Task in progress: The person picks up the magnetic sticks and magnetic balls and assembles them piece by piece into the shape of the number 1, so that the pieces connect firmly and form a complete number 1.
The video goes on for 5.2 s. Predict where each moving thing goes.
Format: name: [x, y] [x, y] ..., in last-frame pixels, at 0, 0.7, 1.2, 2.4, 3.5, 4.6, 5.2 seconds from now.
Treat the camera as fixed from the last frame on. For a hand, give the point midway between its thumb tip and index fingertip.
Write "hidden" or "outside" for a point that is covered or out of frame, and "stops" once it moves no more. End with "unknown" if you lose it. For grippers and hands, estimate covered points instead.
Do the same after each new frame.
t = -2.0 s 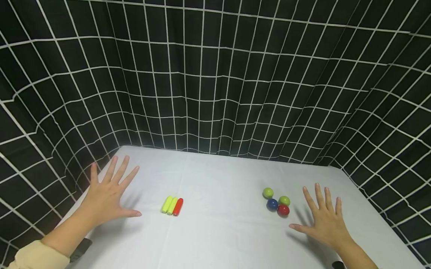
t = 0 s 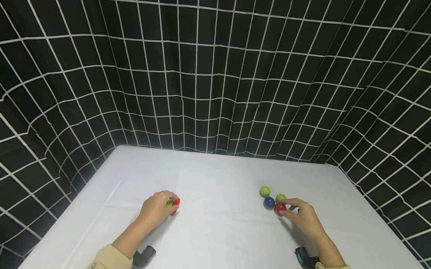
red magnetic stick: [175, 206] [177, 205] [180, 208] [202, 206] [218, 213] [224, 212] [223, 212]
left hand: [181, 206] [182, 207] [185, 210] [208, 208] [224, 213] [230, 213] [229, 212]

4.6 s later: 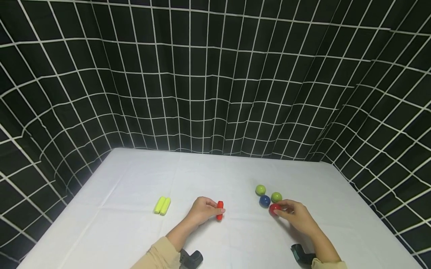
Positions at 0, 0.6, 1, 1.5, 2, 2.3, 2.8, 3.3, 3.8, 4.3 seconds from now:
red magnetic ball: [274, 210] [274, 209] [274, 210] [275, 210] [276, 206] [273, 202] [262, 197] [248, 193] [233, 191] [225, 191]
right hand: [280, 209] [280, 208] [280, 208] [281, 208] [282, 205] [279, 202] [267, 196] [253, 192] [237, 191] [229, 190]

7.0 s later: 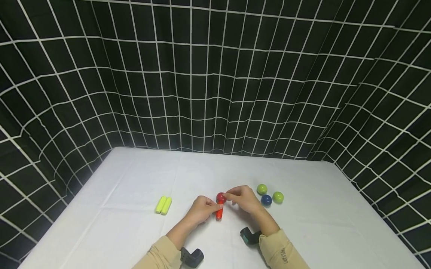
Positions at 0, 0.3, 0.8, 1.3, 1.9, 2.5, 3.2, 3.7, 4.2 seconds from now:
right hand: [229, 195] [240, 195] [256, 194] [268, 195] [272, 197] [270, 201] [269, 203] [267, 205] [265, 204]

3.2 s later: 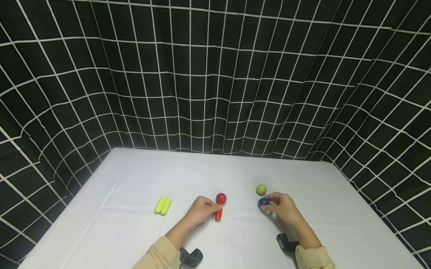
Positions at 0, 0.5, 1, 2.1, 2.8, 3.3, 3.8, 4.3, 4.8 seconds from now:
blue magnetic ball: [263, 203] [262, 205] [260, 205] [240, 206] [229, 214] [221, 219] stops
right hand: [268, 203] [266, 205] [264, 204] [244, 206] [232, 213] [225, 219] stops

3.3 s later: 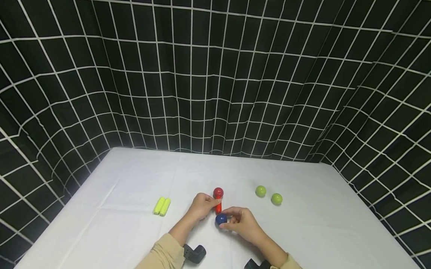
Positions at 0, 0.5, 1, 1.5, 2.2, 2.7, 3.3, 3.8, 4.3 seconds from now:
left hand: [223, 204] [223, 204] [223, 204] [224, 205] [219, 203] [199, 192] [172, 200] [172, 203] [172, 204]

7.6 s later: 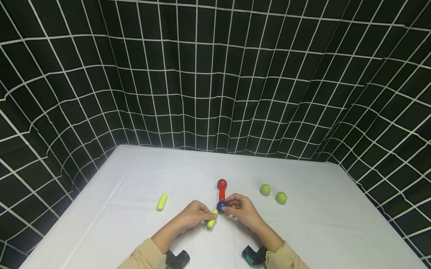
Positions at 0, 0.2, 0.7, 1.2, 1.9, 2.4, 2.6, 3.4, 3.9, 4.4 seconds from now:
yellow magnetic stick: [212, 219] [212, 219] [213, 218] [214, 218] [217, 220] [220, 220] stops
left hand: [219, 218] [219, 218] [221, 217] [221, 217] [224, 219] [226, 221] stops

